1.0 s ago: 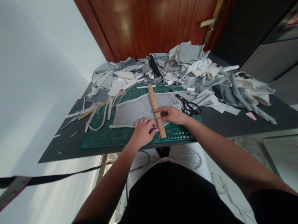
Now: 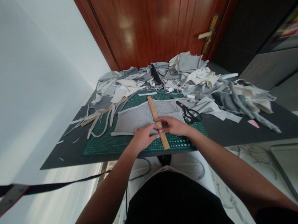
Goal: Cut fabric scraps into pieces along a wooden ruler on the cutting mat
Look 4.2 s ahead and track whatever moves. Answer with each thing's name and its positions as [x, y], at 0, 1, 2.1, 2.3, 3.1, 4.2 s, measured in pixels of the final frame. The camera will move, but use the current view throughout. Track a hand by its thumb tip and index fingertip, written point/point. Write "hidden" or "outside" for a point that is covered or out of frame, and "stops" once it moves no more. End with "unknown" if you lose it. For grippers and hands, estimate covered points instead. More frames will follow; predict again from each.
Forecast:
left hand: [158, 135]/[158, 132] [150, 106]/[151, 103] [152, 103]/[154, 100] [153, 104]/[154, 102] [157, 119]/[155, 103] [156, 123]/[156, 103]
right hand: [160, 132]/[155, 123] [157, 130]/[152, 120] [156, 128]/[155, 122] [156, 129]/[155, 122] [158, 134]/[159, 131] [233, 117]/[236, 114]

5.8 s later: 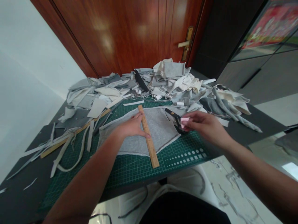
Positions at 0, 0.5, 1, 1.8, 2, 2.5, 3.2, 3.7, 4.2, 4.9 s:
pink tailor's chalk: [185, 121] [148, 114] [150, 122] [147, 124] [148, 125] [149, 127] [146, 122] [145, 116] [143, 111] [142, 106]
right hand: [183, 122]/[184, 119] [148, 117]/[149, 115] [150, 125]/[149, 126] [150, 128]/[146, 126] [151, 129]/[147, 127] [151, 130]/[147, 128] [149, 125]/[145, 124] [147, 119]/[143, 117] [145, 112]/[142, 110] [143, 108]/[141, 107]

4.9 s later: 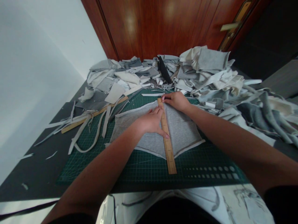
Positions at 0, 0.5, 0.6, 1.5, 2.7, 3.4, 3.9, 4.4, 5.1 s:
pink tailor's chalk: [163, 98] [163, 97] [163, 96] [164, 102] [167, 110] [168, 119] [168, 118] [170, 125] [174, 147]
right hand: [163, 101]/[160, 99] [163, 98]/[160, 96] [163, 98]/[160, 95] [164, 105]/[161, 102] [166, 113]/[161, 113] [168, 122]/[165, 122] [168, 121]/[166, 122] [169, 127]/[166, 127] [174, 151]/[168, 148]

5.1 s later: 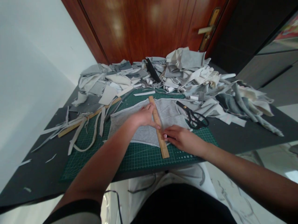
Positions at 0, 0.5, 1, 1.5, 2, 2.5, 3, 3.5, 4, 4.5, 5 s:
wooden ruler: [158, 126] [158, 126] [158, 126] [158, 126] [158, 126] [158, 126] [158, 126] [151, 125] stops
pink tailor's chalk: [165, 136] [168, 148] [171, 153] [168, 138] [166, 137] [168, 142] [169, 147] [189, 141] [240, 118] [244, 120] [247, 121]
left hand: [159, 129]/[155, 105] [160, 130]/[156, 106] [160, 129]/[156, 107] [160, 130]/[157, 105] [160, 129]/[156, 105] [161, 130]/[156, 106] [160, 129]/[157, 107] [147, 129]/[149, 113] [143, 120]/[143, 113] [139, 132]/[140, 128] [146, 139]/[149, 136]
right hand: [165, 139]/[160, 138] [169, 151]/[165, 151] [171, 157]/[168, 156] [168, 143]/[163, 140] [166, 140]/[160, 137] [169, 145]/[163, 143] [170, 152]/[165, 151] [190, 145]/[183, 143] [238, 117]/[233, 116] [241, 116]/[237, 114] [199, 122]/[195, 117]

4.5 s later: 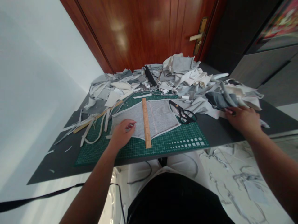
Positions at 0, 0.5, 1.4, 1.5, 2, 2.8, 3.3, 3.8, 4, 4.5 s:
black scissors: [183, 113] [181, 113] [191, 108] [193, 107] [174, 178] [166, 176] [162, 178] [160, 177] stops
grey fabric panel: [149, 118] [149, 118] [149, 118] [149, 118] [149, 118] [149, 118] [149, 118] [141, 120] stops
left hand: [134, 126]/[135, 124] [139, 132]/[142, 130] [149, 141]/[152, 138] [150, 141]/[152, 138] [143, 138]/[142, 141] [151, 144]/[149, 141] [149, 142]/[150, 142] stops
right hand: [225, 111]/[224, 109] [187, 117]/[185, 113] unknown

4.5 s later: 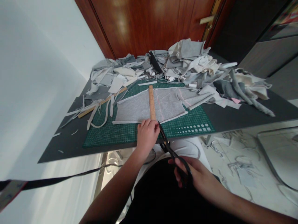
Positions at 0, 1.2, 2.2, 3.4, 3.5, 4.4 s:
black scissors: [172, 152] [168, 151] [167, 149] [164, 141] [163, 141] [160, 133]
right hand: [174, 156]/[173, 170] [165, 155]/[170, 163] [163, 155]/[168, 163] [161, 146]/[166, 153] [161, 145]/[165, 153] [158, 137]/[161, 144]

